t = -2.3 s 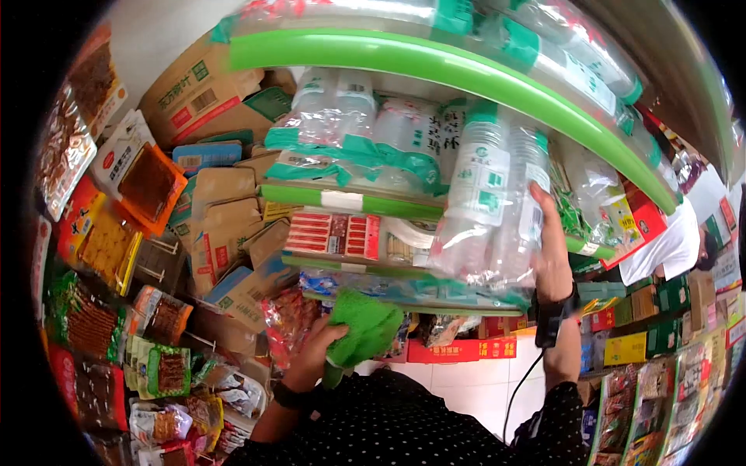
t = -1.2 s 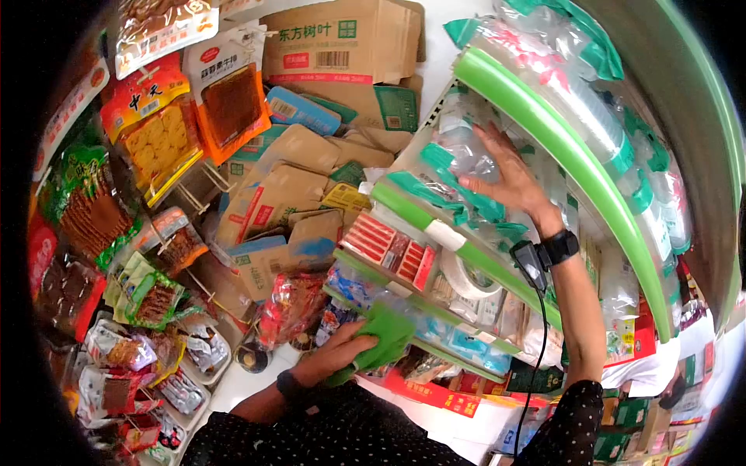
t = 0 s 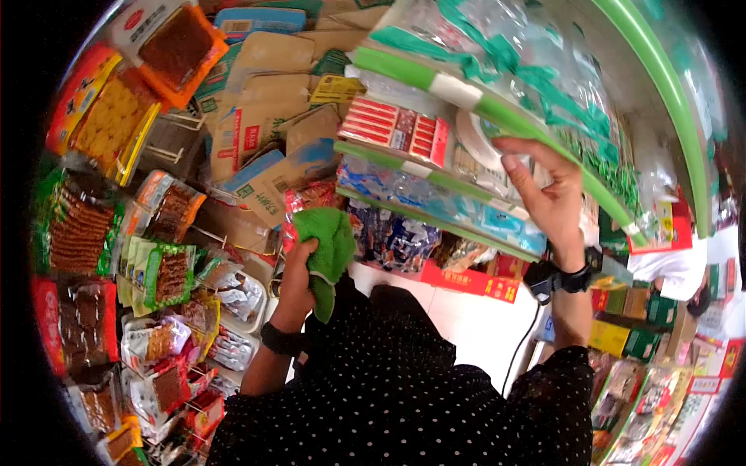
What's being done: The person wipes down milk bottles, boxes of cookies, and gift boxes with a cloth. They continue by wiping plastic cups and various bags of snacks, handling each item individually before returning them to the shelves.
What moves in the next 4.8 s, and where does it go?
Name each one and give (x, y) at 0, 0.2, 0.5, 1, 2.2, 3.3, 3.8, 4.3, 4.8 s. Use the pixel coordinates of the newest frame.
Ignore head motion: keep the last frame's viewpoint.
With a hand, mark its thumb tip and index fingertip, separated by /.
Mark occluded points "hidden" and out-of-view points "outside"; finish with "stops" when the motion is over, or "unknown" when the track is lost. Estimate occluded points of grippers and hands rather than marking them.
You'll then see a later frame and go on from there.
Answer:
green cleaning cloth: (326, 247) (347, 250) (385, 271) (378, 306) (248, 362) (223, 412) (111, 426) (72, 335) (117, 357)
left hand: (312, 240)/(320, 229) (335, 243)/(338, 233) (374, 261)/(380, 255) (359, 296)/(371, 286) (233, 368)/(239, 352) (214, 421)/(213, 404) (123, 422)/(108, 429) (97, 354)/(72, 334) (137, 368)/(121, 355)
right hand: (504, 161)/(503, 144) (508, 217)/(504, 208) (502, 282)/(496, 276) (517, 269)/(509, 263) (289, 271)/(283, 265) (90, 330)/(95, 320) (88, 318)/(105, 310) (95, 317)/(94, 301) (84, 297)/(93, 306)

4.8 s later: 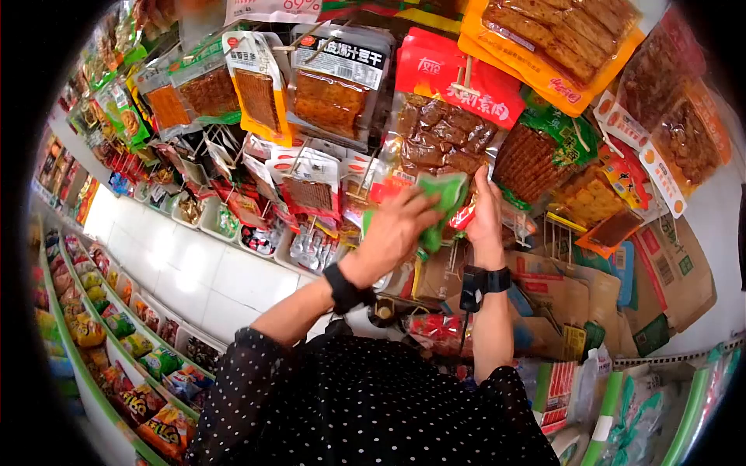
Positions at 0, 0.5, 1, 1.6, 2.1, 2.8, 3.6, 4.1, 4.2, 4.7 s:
green cleaning cloth: (434, 204) (333, 267) (326, 276) (293, 290) (294, 286) (377, 219) (358, 241) (340, 241) (327, 263) (267, 312)
large red snack bag: (445, 130) (431, 112) stops
small white and lilac tofu snack bag: (356, 192) (356, 192) (356, 192) (368, 195) (368, 202) (361, 208) (375, 214) (381, 219) (378, 217) (378, 198)
left hand: (420, 229)/(438, 213) (323, 278)/(340, 252) (317, 294)/(325, 269) (288, 308)/(290, 282) (289, 301)/(294, 279) (370, 243)/(379, 214) (344, 253)/(354, 235) (350, 258)/(358, 247) (324, 264)/(325, 259) (265, 310)/(270, 302)
right hand: (484, 167)/(462, 167) (473, 169)/(482, 158) (403, 205)/(401, 198) (383, 215)/(394, 212) (387, 215)/(389, 222) (391, 223)/(388, 217) (396, 215)/(393, 222) (404, 214)/(397, 215) (404, 209)/(396, 213) (389, 214)/(399, 214)

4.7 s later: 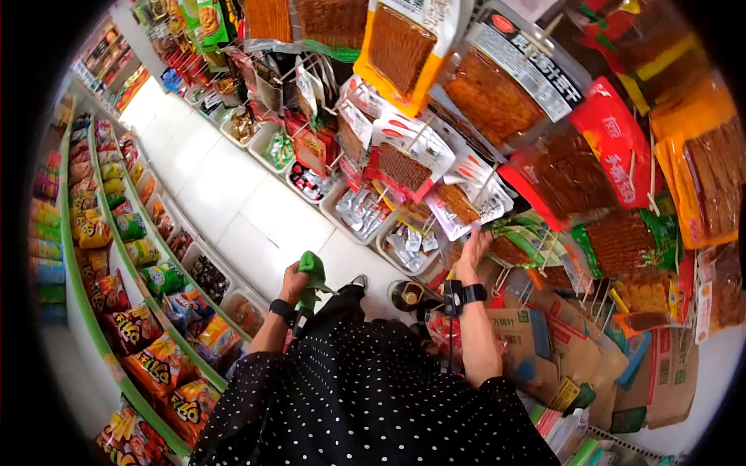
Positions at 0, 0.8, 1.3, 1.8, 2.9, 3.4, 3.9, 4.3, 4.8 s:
green cleaning cloth: (310, 275) (313, 265) (379, 174) (390, 168) (260, 271) (220, 228) (179, 191) (171, 112) (181, 64)
small white and red snack bag: (408, 161) (407, 159) (412, 185) (417, 189) (403, 156) (403, 156) (403, 156) hidden hidden
left hand: (309, 272)/(316, 265) (311, 267)/(318, 254) (381, 197)/(379, 167) (390, 194)/(396, 161) (255, 271)/(255, 264) (213, 226)/(214, 220) (172, 192)/(176, 185) (164, 115)/(169, 111) (173, 70)/(178, 64)
right hand: (478, 225)/(482, 226) (417, 183)/(431, 174) (424, 197)/(422, 195) (433, 188)/(426, 192) (425, 187)/(430, 193) (329, 161)/(318, 178) (205, 84)/(208, 86) (209, 27)/(223, 20) (205, 17)/(214, 14)

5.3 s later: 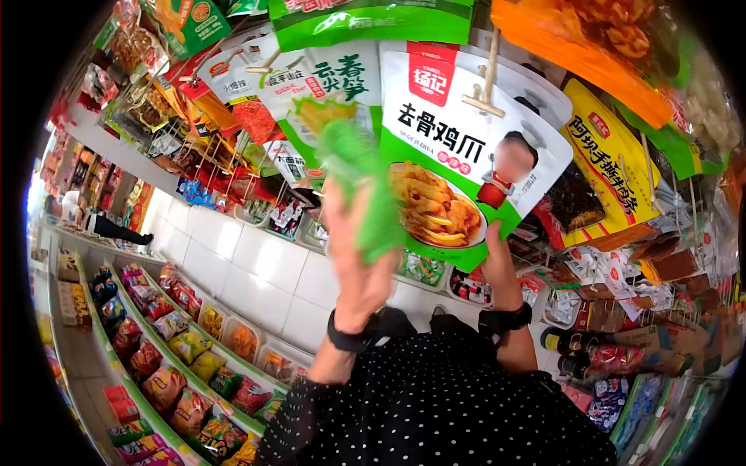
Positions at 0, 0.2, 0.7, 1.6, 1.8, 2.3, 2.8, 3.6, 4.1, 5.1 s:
green cleaning cloth: (364, 186) (475, 191) (450, 133) (485, 168) (494, 180) (414, 275) (418, 281) (426, 291) (427, 291) (434, 288)
green and white chicken feet bag: (460, 163) (461, 155) (471, 166) (458, 140) (456, 140) (459, 154) (456, 156) (454, 158) (453, 161) (459, 155)
left hand: (390, 237)/(370, 190) (480, 256)/(505, 205) (450, 171)/(480, 122) (475, 222)/(500, 171) (505, 228)/(528, 196) (401, 278)/(412, 266) (399, 290)/(406, 253) (411, 302)/(416, 262) (412, 302)/(416, 261) (416, 301)/(428, 260)
right hand: (482, 220)/(462, 207) (502, 225)/(483, 198) (521, 209)/(475, 188) (517, 198)/(485, 177) (511, 202)/(489, 180) (512, 187)/(482, 172) (492, 208)/(478, 187) (462, 225)/(471, 197) (461, 224)/(472, 193) (487, 241)/(485, 226)

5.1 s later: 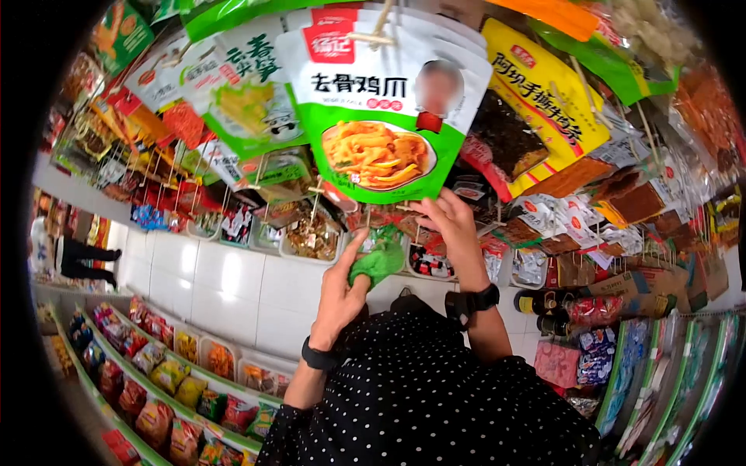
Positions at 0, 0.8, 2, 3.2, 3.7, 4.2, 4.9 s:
green cleaning cloth: (378, 259) (400, 256) (474, 252) (199, 318) (165, 283) (124, 241) (106, 178)
yellow beef jerky bag: (530, 114) (520, 124) (519, 123) (515, 130) (515, 130) hidden hidden
left hand: (361, 277)/(365, 230) (378, 278)/(394, 248) (471, 264)/(472, 246) (198, 323)/(195, 303) (163, 288)/(161, 271) (120, 245)/(124, 234) (106, 186)/(107, 174)
right hand: (426, 200)/(423, 187) (508, 166)/(507, 169) (517, 171)/(516, 169) (193, 256)/(197, 262) (151, 198)/(154, 187) (132, 143)/(151, 116) (130, 140)/(138, 135)

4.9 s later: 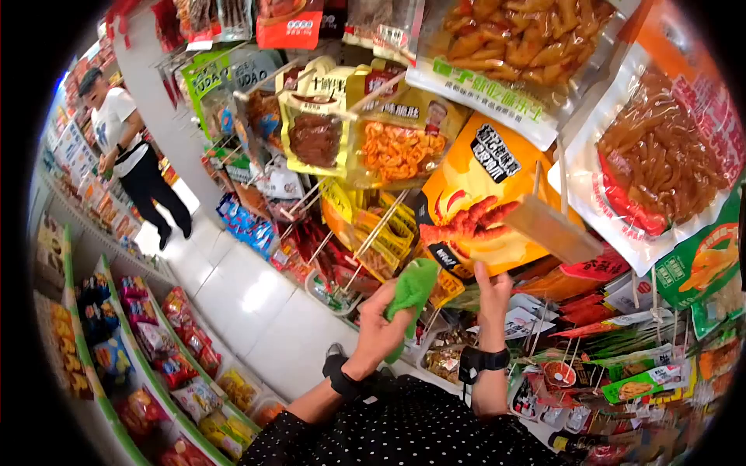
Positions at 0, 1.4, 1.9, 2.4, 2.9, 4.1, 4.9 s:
green cleaning cloth: (411, 294) (440, 236) (418, 318) (389, 343) (350, 332) (335, 337) (399, 172)
orange chicken feet bag: (487, 198) (499, 232) (492, 217) (490, 206) stops
olive and clear bag of orange snacks: (402, 137) (402, 137) (402, 137) (402, 137) (402, 137) (377, 145) (374, 142)
left hand: (408, 308)/(414, 286) (428, 270)/(445, 233) (397, 333)/(420, 311) (369, 355)/(394, 339) (333, 344)/(354, 325) (322, 349)/(339, 331) (380, 210)/(413, 175)
right hand: (478, 264)/(480, 257) (511, 284)/(499, 274) (507, 284)/(501, 275) (464, 310)/(457, 304) (414, 193)/(441, 175) (383, 175)/(388, 178) (395, 177)/(392, 173)

